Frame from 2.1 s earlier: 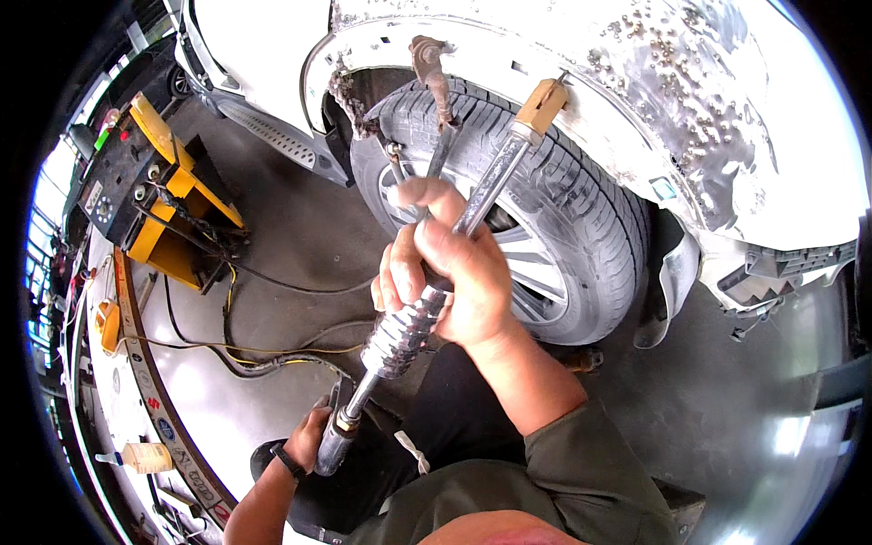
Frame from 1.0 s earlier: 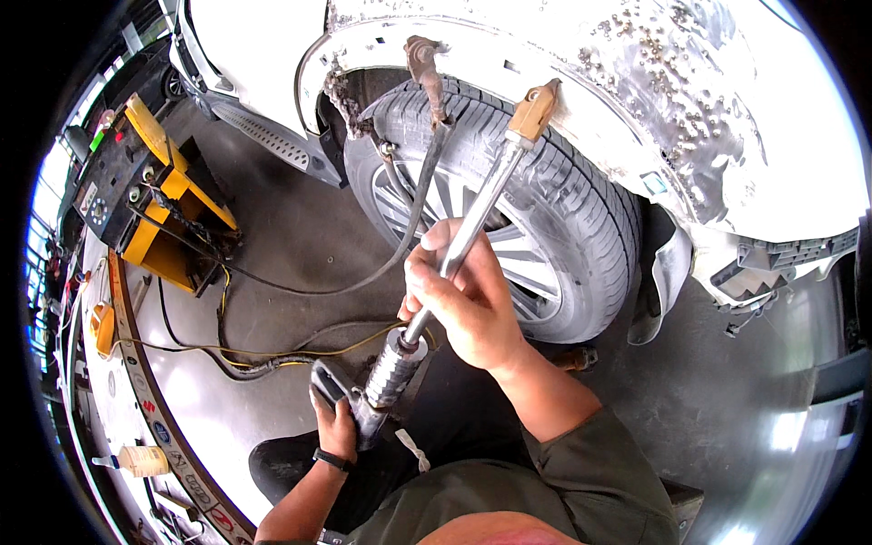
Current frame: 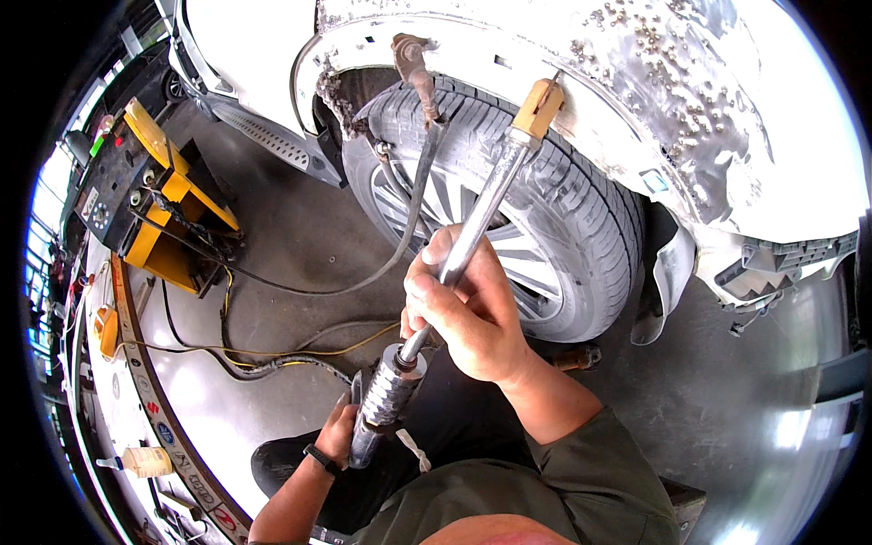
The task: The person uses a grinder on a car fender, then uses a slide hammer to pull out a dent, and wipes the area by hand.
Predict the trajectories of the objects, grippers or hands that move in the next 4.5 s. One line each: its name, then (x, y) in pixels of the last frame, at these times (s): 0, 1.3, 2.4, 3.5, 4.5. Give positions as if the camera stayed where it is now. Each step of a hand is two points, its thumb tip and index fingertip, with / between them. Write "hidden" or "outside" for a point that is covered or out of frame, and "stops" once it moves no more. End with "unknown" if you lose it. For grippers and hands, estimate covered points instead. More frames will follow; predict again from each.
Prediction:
chrome slide hammer with brass tip: (455, 264) (451, 267) (463, 266) (474, 263) (454, 270)
left hand: (361, 407)/(377, 402) (334, 401)/(357, 408) (368, 403)/(376, 406) (371, 388)/(387, 393) (340, 427)/(358, 437)
right hand: (418, 288)/(432, 258) (375, 323)/(365, 303) (419, 298)/(421, 245) (430, 285)/(440, 258) (385, 329)/(371, 316)

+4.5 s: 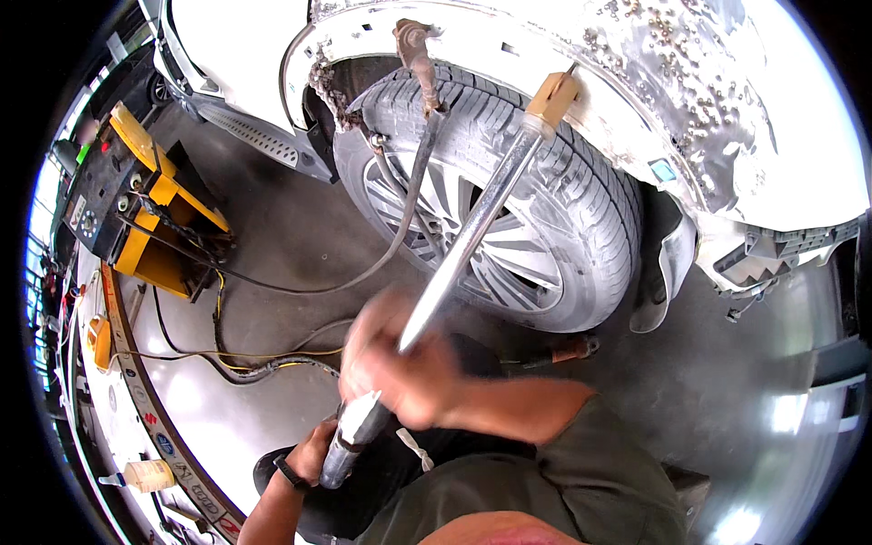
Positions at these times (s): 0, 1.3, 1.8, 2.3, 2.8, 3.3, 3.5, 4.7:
chrome slide hammer with brass tip: (451, 263) (445, 269) (424, 281) (439, 279) (434, 267) (433, 267) (431, 270) (421, 279)
left hand: (341, 429)/(360, 438) (338, 428)/(359, 433) (302, 444)/(326, 448) (310, 448)/(330, 449) (317, 451)/(334, 454) (325, 465)/(326, 448) (325, 467)/(332, 451) (301, 466)/(313, 461)
right hand: (387, 328)/(372, 315) (352, 364)/(344, 365) (457, 195)/(404, 181) (328, 391)/(314, 394) (327, 386)/(316, 393) (330, 389)/(317, 394) (328, 383)/(314, 392) (434, 245)/(375, 207)

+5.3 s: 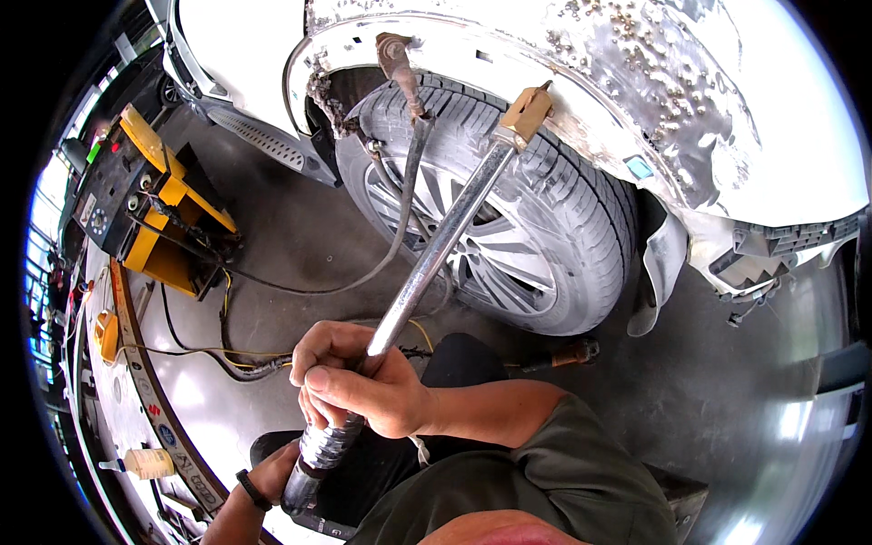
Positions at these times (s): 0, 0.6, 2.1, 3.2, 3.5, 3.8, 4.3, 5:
chrome slide hammer with brass tip: (425, 270) (428, 267) (436, 304) (433, 267) (433, 267) (432, 267) (430, 273) (428, 293)
left hand: (306, 452)/(327, 454) (306, 447)/(326, 450) (294, 451)/(312, 454) (306, 449)/(324, 450) (306, 447)/(325, 448) (307, 445)/(324, 447) (304, 445)/(318, 450) (287, 459)/(307, 459)
right hand: (313, 381)/(304, 382) (313, 379)/(300, 385) (306, 408)/(289, 407) (315, 380)/(299, 387) (315, 381)/(297, 388) (315, 382)/(299, 388) (372, 312)/(318, 273) (300, 417)/(275, 416)

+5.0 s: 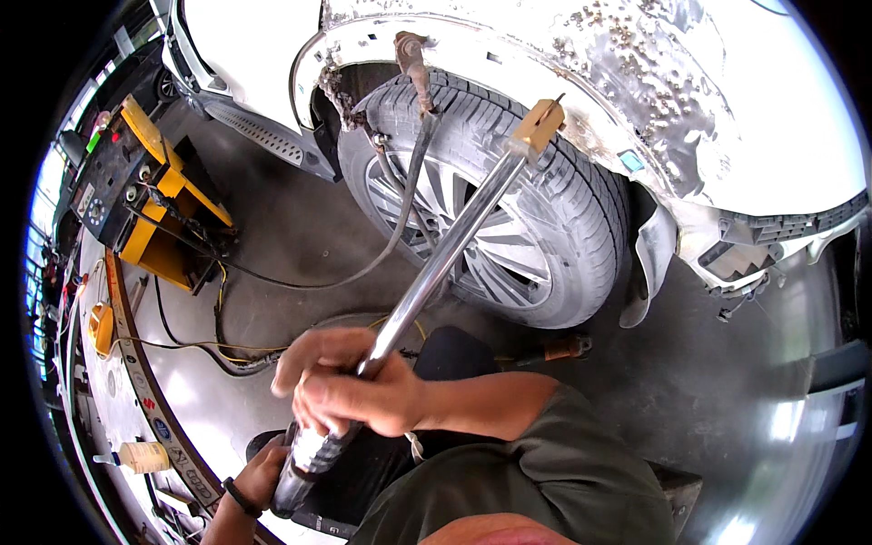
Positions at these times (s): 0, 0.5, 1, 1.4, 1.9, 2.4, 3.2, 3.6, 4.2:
chrome slide hammer with brass tip: (429, 279) (437, 260) (431, 268) (427, 264) (432, 260) (431, 283) (432, 261) (432, 260) (423, 279)
left hand: (285, 448)/(306, 448) (311, 442)/(327, 442) (307, 444)/(324, 445) (289, 441)/(304, 441) (283, 433)/(303, 440) (281, 439)/(306, 445) (294, 430)/(310, 433) (293, 432)/(311, 440) (285, 446)/(303, 450)
right hand: (309, 393)/(283, 393) (333, 355)/(305, 357) (334, 355)/(302, 350) (495, 152)/(416, 94) (376, 296)/(318, 231) (318, 391)/(300, 388) (324, 363)/(300, 358) (392, 278)/(334, 229) (305, 412)/(282, 408)

